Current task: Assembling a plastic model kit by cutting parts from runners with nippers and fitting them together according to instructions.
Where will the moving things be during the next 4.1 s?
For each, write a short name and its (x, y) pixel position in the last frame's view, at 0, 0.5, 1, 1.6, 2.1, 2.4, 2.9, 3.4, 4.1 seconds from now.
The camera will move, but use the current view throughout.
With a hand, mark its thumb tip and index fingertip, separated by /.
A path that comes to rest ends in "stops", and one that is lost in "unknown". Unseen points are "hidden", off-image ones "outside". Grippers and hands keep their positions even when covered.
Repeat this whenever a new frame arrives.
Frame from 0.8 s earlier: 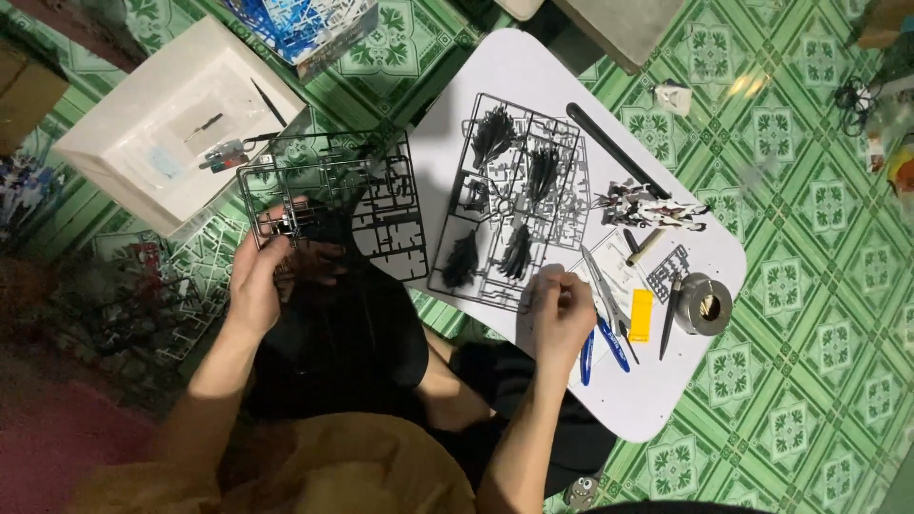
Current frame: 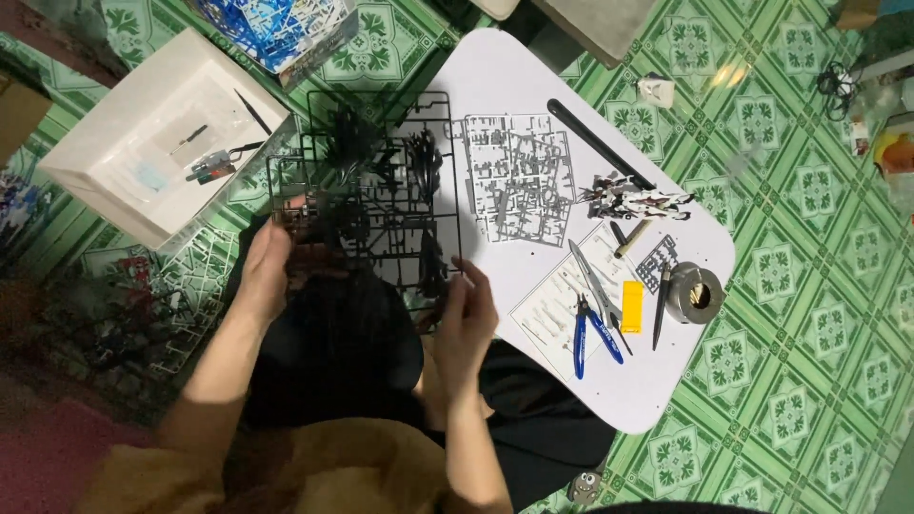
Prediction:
dark grey plastic runner: (343, 214) (307, 217) (311, 213) (410, 211) (324, 174) (323, 175) (330, 176) (328, 178) (476, 172)
black runner with feather-shaped parts: (383, 200) (343, 198) (349, 200) (445, 194) (366, 160) (368, 169) (369, 177) (359, 170) (490, 171)
stack of white and light grey runners: (518, 180) (518, 180) (525, 180) (538, 226) (565, 275) (563, 284) (588, 283) stops
small grey L-shaped runner: hidden (501, 150) (501, 150) (501, 150) (501, 150) (501, 150) (501, 150) (562, 136) (535, 83)
left hand: (290, 230)/(310, 202) (295, 234)/(294, 206) (302, 232)/(304, 208) (390, 220)/(364, 165) (311, 181)/(297, 107) (309, 190)/(298, 119) (314, 199)/(310, 127) (315, 184)/(302, 126) (460, 155)/(447, 111)
right hand: (461, 279)/(457, 258) (477, 235)/(521, 196) (481, 248)/(535, 208) (470, 288)/(542, 244) (512, 323)/(581, 298) (501, 323)/(572, 302) (517, 239)/(528, 182) (514, 203)/(526, 191) (514, 190)/(523, 174)

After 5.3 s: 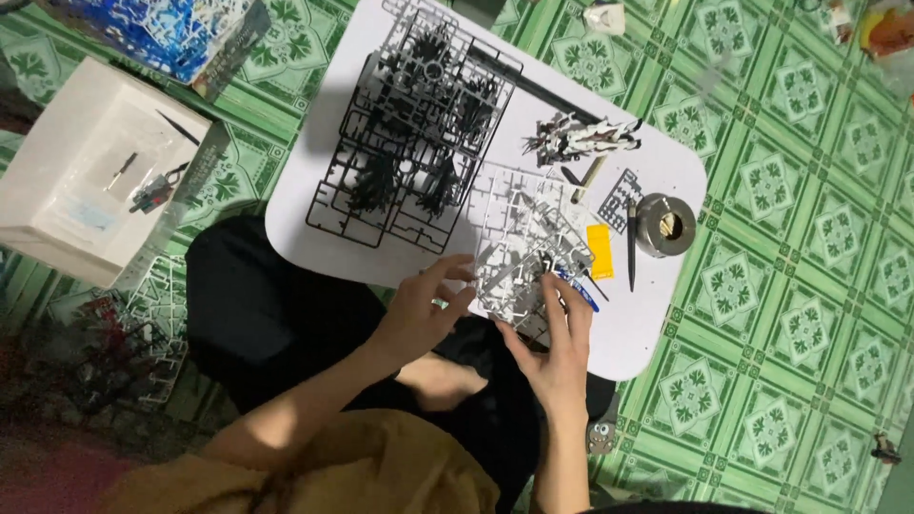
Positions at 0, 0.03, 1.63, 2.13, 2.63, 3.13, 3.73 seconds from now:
stack of white and light grey runners: (527, 250) (527, 249) (489, 185) (461, 100) stops
bunch of mixed grey, white and red runners: (121, 336) (121, 336) (121, 336) (121, 336) (121, 336) (32, 362) outside
left hand: (471, 291)/(471, 257) (470, 287)/(474, 258) (382, 271)/(384, 227) (86, 312)/(82, 296) (34, 341)/outside (40, 332)/(14, 333) outside
right hand: (500, 320)/(544, 273) (499, 323)/(544, 275) (534, 252)/(535, 244) (566, 145)/(560, 154) (342, 273)/(322, 266) (187, 380)/(195, 368) (208, 348)/(228, 328)

